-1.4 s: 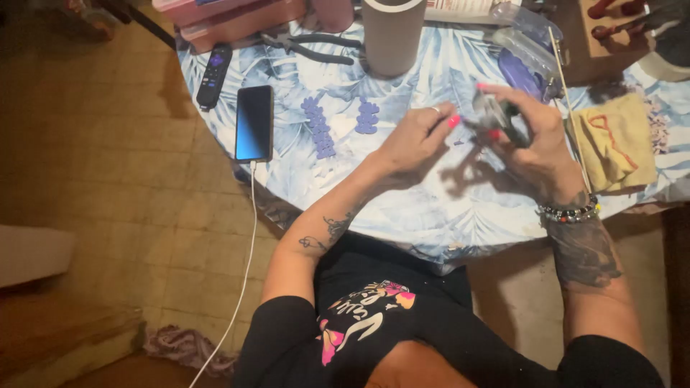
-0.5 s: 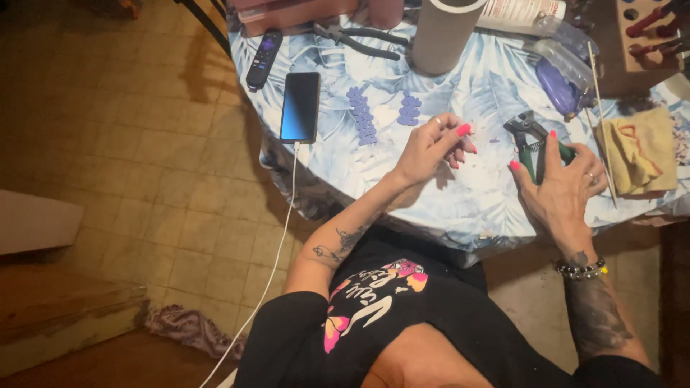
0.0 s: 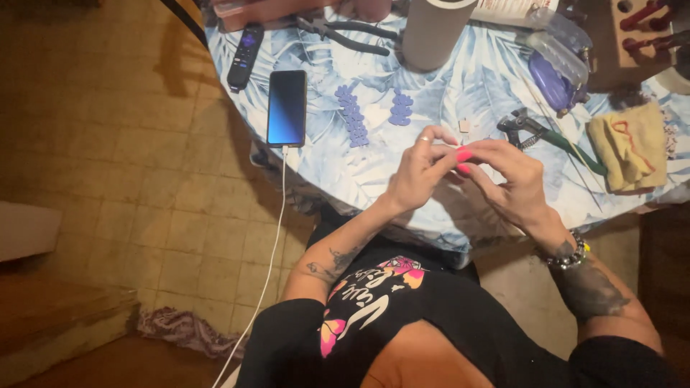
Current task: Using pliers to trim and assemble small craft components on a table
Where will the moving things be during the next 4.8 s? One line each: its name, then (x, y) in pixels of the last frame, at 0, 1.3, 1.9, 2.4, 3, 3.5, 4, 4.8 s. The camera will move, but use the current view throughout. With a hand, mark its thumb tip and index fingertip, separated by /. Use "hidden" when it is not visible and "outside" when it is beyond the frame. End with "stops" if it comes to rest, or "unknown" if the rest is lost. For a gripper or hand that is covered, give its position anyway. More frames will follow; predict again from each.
small purple petal-shaped tile: (461, 149) (410, 81) (401, 83) stops
left hand: (463, 157)/(456, 145) (416, 155)/(413, 145) (417, 152)/(409, 146) (417, 152)/(409, 150) (415, 150)/(409, 147) (415, 151)/(409, 148) (379, 98)/(384, 90) (350, 86)/(348, 72)
right hand: (456, 165)/(458, 155) (415, 74)/(413, 65) (406, 73)/(403, 66) (406, 75)/(402, 67) (407, 75)/(402, 67) (409, 75)/(403, 65) (498, 58)/(493, 51) (576, 149)/(588, 144)

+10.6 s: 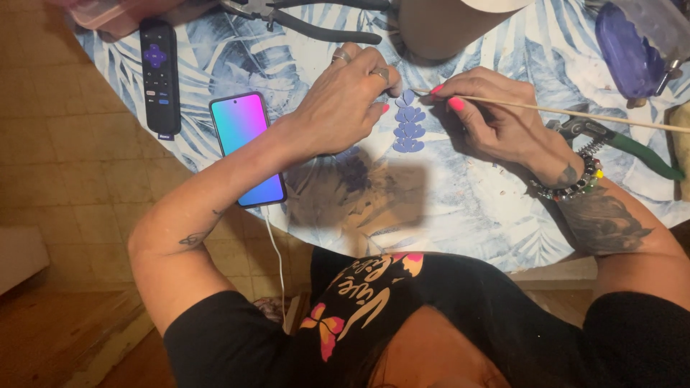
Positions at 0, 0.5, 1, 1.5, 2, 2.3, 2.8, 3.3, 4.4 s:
long wooden skewer: (561, 111) (559, 110) (557, 113) (557, 112) (557, 110) (557, 111) (557, 103) (560, 91) hidden
left hand: (377, 103)/(392, 97) (374, 102)/(390, 97) (376, 104)/(389, 98) (376, 104)/(389, 96) (374, 104)/(389, 95) (375, 106)/(394, 95) (376, 106)/(389, 99) (376, 106)/(389, 99) (397, 168)/(408, 162)
right hand: (454, 95)/(436, 93) (453, 95)/(437, 92) (451, 107)/(432, 105) (451, 109)/(433, 106) (453, 108)/(435, 105) (450, 108)/(433, 105) (453, 111)/(438, 102) (455, 109)/(441, 107) (660, 141)/(659, 154)

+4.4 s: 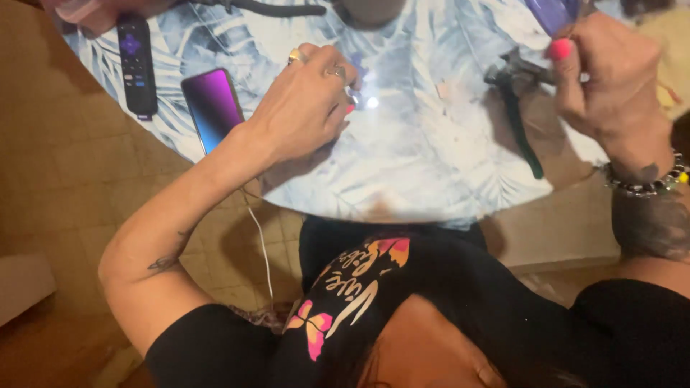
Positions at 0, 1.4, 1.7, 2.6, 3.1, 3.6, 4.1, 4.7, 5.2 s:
green-handled tile nippers: (523, 88) (578, 118) (548, 137) (532, 145) (512, 152) (512, 153) (511, 149) (514, 146) (517, 146)
small square purple tile with pale back: (445, 92) hidden (474, 170) (482, 174) (490, 176) (499, 176) (498, 168) (506, 176) (514, 185)
left hand: (336, 99)/(347, 95) (475, 155)/(468, 154) (464, 155)/(457, 171) (471, 152)/(459, 168) (479, 152)/(455, 169) (484, 159)/(467, 172) (484, 155)/(463, 171) (493, 158)/(476, 181) (501, 165)/(478, 178)
right hand: (558, 44)/(568, 63) (582, 137)/(621, 146) (543, 159)/(560, 130) (545, 171)/(542, 161) (537, 181)/(531, 156) (538, 182)/(537, 161) (550, 186)/(537, 161) (543, 179)/(541, 163) (557, 184)/(538, 146)

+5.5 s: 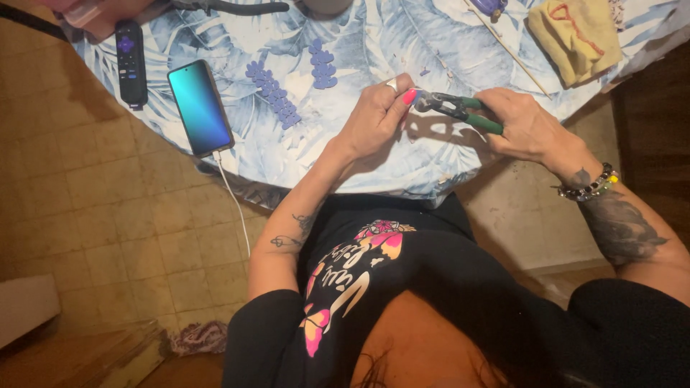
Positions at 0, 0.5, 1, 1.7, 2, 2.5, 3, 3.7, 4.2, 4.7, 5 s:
left hand: (413, 91)/(404, 113) (413, 92)/(404, 113) (411, 95)/(398, 117) (408, 98)/(389, 112) (409, 98)/(389, 113) (406, 97)/(405, 112) (406, 96)/(407, 116) (407, 94)/(405, 112) (405, 97)/(403, 114) (409, 98)/(386, 112) (409, 102)/(409, 110)
right hand: (490, 131)/(480, 113) (497, 132)/(477, 101) (494, 133)/(477, 110) (491, 133)/(473, 103) (491, 138)/(469, 100) (470, 125)/(468, 109) (471, 124)/(468, 107) (476, 123)/(470, 101) (473, 121)/(471, 109) (484, 133)/(470, 103) (471, 127)/(465, 105)

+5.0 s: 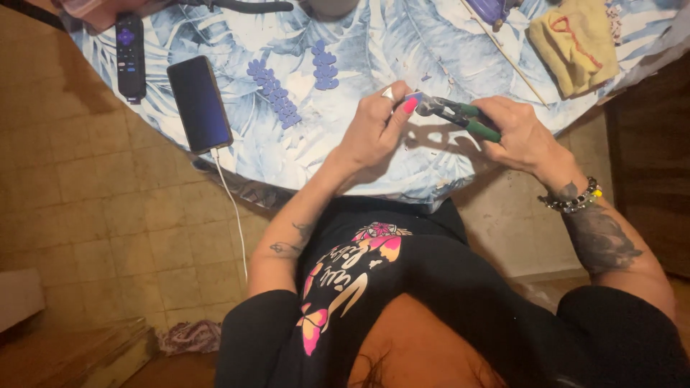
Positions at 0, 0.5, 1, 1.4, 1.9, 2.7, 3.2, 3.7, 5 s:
small square purple tile with pale back: (415, 99) (413, 103) (415, 101) (417, 105) (418, 106) (418, 106) (419, 107) (425, 100) (431, 99)
left hand: (412, 103)/(411, 111) (406, 102)/(408, 116) (409, 100)/(409, 116) (412, 102)/(409, 120) (417, 100)/(393, 115) (419, 98)/(391, 110) (422, 99)/(390, 108) (419, 97)/(412, 116) (425, 94)/(417, 113)
right hand: (471, 131)/(466, 109) (469, 128)/(468, 110) (472, 130)/(471, 111) (473, 128)/(470, 109) (489, 134)/(475, 105) (483, 128)/(480, 110) (479, 128)/(478, 114) (487, 134)/(480, 122) (493, 129)/(487, 116)

